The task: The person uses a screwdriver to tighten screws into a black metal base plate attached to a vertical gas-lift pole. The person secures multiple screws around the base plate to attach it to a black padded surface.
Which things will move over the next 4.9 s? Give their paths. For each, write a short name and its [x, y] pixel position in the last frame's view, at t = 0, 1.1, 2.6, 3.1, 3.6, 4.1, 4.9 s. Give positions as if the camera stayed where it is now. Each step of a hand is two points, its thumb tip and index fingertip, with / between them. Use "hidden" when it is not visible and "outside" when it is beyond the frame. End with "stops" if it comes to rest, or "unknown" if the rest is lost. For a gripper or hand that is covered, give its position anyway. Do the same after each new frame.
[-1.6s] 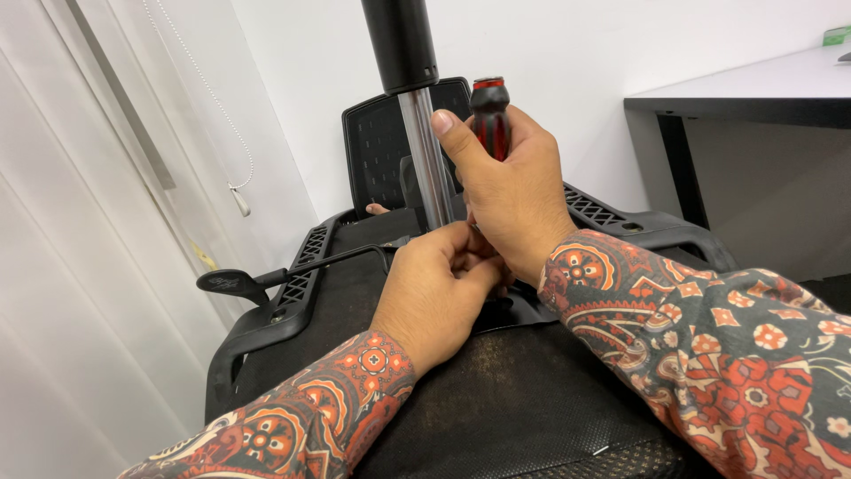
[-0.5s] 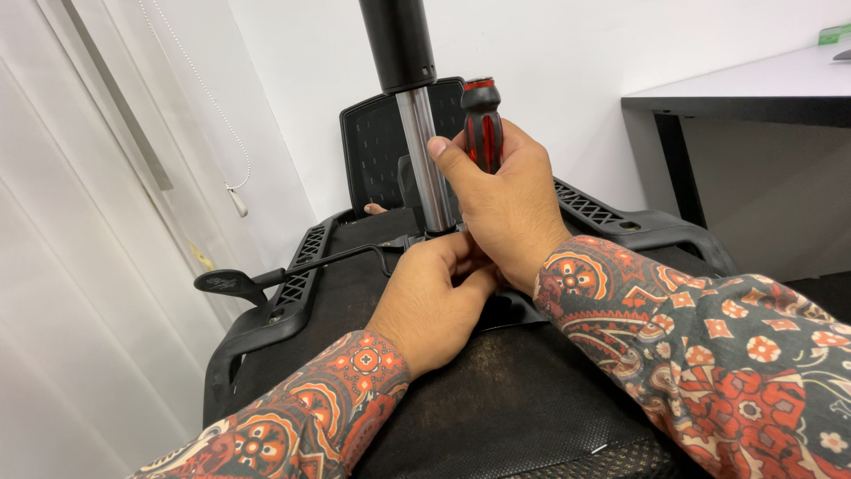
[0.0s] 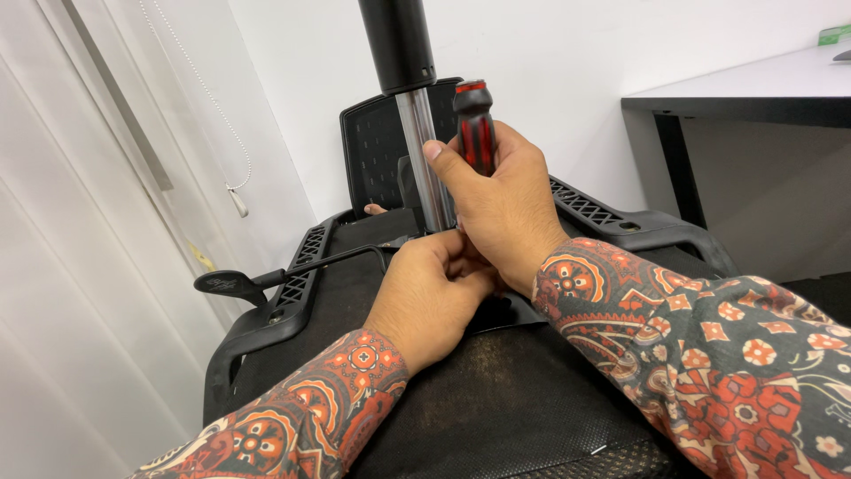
left hand: [501, 272]/[508, 260] [494, 260]/[496, 272] [493, 255]/[503, 260] [490, 255]/[493, 259] [492, 263]/[494, 261] [499, 262]/[508, 262] [492, 265]/[496, 267]
right hand: [430, 146]/[450, 166] [494, 56]/[445, 132] [449, 86]/[446, 100] [441, 106]/[453, 101] [436, 127]/[467, 112] [464, 118]/[464, 118] [460, 126]/[463, 131]

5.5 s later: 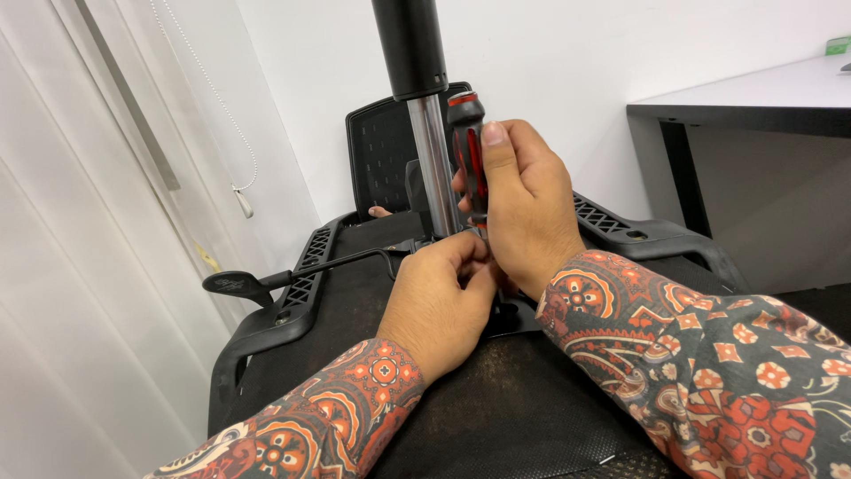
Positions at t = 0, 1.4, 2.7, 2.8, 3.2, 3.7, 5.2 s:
red and black screwdriver: [479, 193] [480, 191] [509, 182] [526, 167] [530, 180] [547, 191] [536, 196]
left hand: [496, 265]/[495, 274] [499, 271]/[491, 281] [515, 270]/[513, 261] [515, 281]/[513, 260] [521, 290]/[523, 268] [543, 275]/[547, 268] [555, 292]/[540, 294]
right hand: [487, 125]/[464, 157] [451, 151]/[476, 141] [531, 93]/[483, 128] [548, 78]/[496, 113] [546, 88]/[494, 130] [582, 67]/[534, 161] [534, 52]/[517, 131]

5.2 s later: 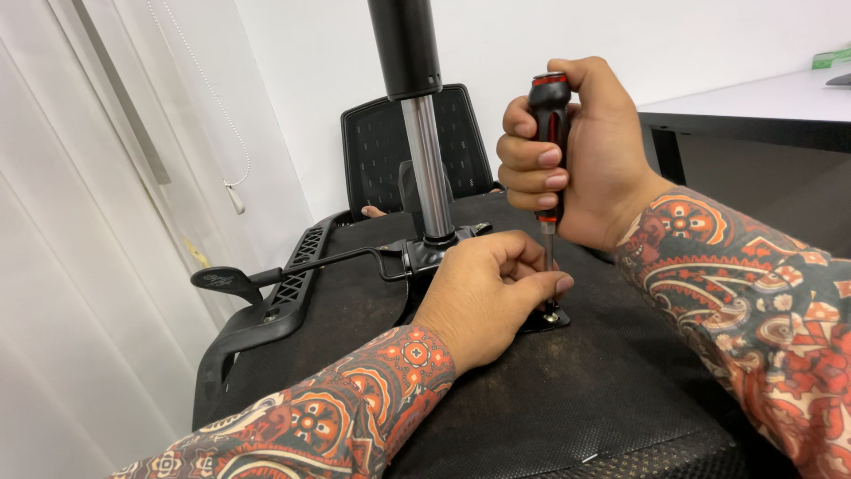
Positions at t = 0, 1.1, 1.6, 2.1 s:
left hand: [565, 285]/[548, 288] [559, 280]/[551, 278] [555, 280]/[555, 276] [558, 279]/[568, 276]
right hand: [552, 47]/[534, 123] [581, 74]/[527, 154] [533, 101]/[515, 164] [529, 116]/[498, 146]

